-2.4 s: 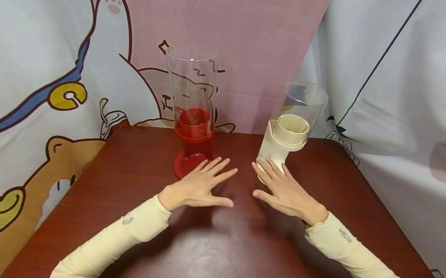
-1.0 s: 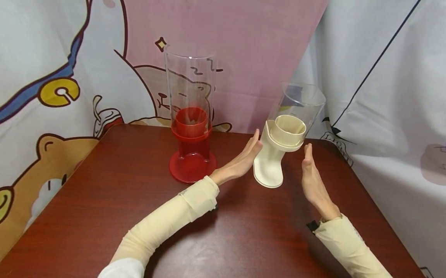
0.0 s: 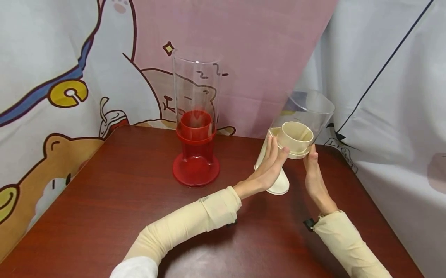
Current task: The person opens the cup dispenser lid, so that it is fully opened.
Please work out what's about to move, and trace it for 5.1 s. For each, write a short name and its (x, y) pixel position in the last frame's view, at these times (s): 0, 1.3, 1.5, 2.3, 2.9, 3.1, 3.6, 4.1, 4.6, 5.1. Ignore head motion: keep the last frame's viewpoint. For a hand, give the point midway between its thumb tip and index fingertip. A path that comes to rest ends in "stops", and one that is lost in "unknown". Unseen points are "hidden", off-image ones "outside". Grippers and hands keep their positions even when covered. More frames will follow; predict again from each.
cream cup dispenser stand: (285, 153) (286, 152) (285, 151) (286, 152) (284, 152) (285, 152) (281, 160) (267, 170) (258, 179) (253, 183)
clear D-shaped dispenser lid: (302, 122) (304, 121) (304, 121) (304, 121) (303, 121) (303, 122) (299, 126) (285, 135) (275, 142) (268, 146)
left hand: (285, 142) (282, 142) (282, 146) (282, 140) (281, 130) (288, 131) (284, 142) (271, 154) (261, 165) (250, 168)
right hand: (318, 143) (320, 145) (318, 142) (317, 146) (316, 136) (306, 136) (300, 144) (289, 157) (280, 168) (275, 168)

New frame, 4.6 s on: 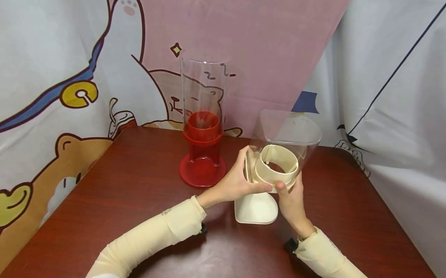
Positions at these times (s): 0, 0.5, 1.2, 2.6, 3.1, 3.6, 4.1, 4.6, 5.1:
clear D-shaped dispenser lid: (283, 144) (276, 148) (279, 148) (278, 148) (290, 144) (337, 128) (336, 136) (332, 152) (329, 157)
left hand: (269, 167) (258, 170) (261, 178) stops
right hand: (288, 170) (283, 171) (297, 137) (298, 136) (316, 127) (374, 114) (359, 124) (349, 140) (345, 147)

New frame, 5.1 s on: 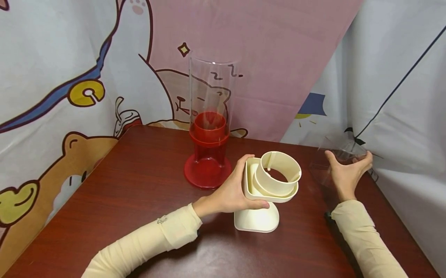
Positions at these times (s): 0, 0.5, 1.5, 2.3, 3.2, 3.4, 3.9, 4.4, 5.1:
cream cup dispenser stand: (267, 188) (267, 189) (268, 190) (274, 188) (271, 189) (272, 188) (284, 173) (300, 152) (307, 147)
left hand: (267, 180) (267, 180) (260, 172) (262, 163) (257, 161) (261, 159) (275, 147) (293, 128) unknown
right hand: (354, 151) (353, 156) (307, 144) (302, 160) (304, 159) (305, 164) (315, 151) (327, 135) (332, 132)

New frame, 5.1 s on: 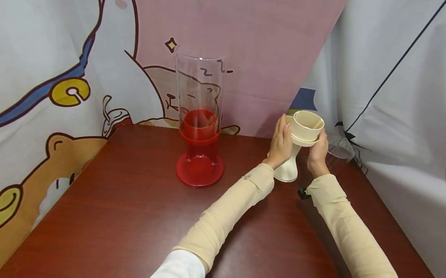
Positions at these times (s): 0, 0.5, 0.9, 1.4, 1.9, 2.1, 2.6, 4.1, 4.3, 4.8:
red cup dispenser stand: (199, 147) (199, 147) (199, 147) (199, 147) (199, 147) (199, 147) (199, 147) (212, 154) stops
tall clear cylindrical dispenser lid: (199, 93) (199, 93) (199, 93) (199, 93) (199, 93) (199, 93) (199, 93) (217, 99) (217, 99) (220, 100)
right hand: (323, 127) (324, 126) (333, 134) (324, 159) (303, 157) (295, 155) (270, 144) (243, 119) (248, 117) (246, 124)

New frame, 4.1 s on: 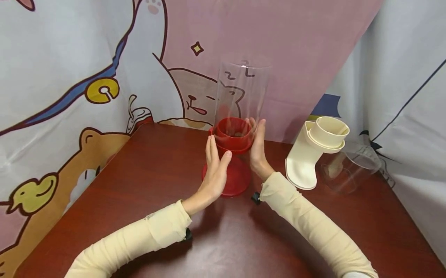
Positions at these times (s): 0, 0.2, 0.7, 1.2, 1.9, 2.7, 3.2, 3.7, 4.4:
red cup dispenser stand: (231, 156) (231, 156) (233, 157) (239, 159) (250, 169) (268, 194) stops
tall clear cylindrical dispenser lid: (239, 102) (240, 102) (243, 103) (250, 105) (267, 112) (291, 129) (296, 128) (299, 126) (296, 125)
left hand: (225, 143) (216, 133) (222, 121) (232, 131) (245, 145) (263, 171) (262, 176) (265, 178) (266, 179)
right hand: (262, 122) (270, 121) (267, 127) (270, 126) (280, 137) (303, 164) (328, 130) (335, 97) (334, 91)

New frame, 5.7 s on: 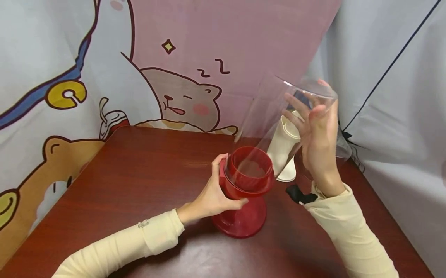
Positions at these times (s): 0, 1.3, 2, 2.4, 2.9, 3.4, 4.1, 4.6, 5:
red cup dispenser stand: (245, 191) (245, 192) (244, 191) (243, 191) (244, 190) (245, 191) (238, 192) (236, 194) (232, 194)
tall clear cylindrical dispenser lid: (280, 127) (272, 90) (254, 122) (248, 131) stops
left hand: (243, 178) (243, 179) (242, 178) (242, 178) (242, 178) (238, 175) (224, 159) (216, 153) (217, 160)
right hand: (322, 91) (299, 40) (269, 95) (261, 112) (261, 120) (282, 133) (267, 162) (273, 157) (257, 153)

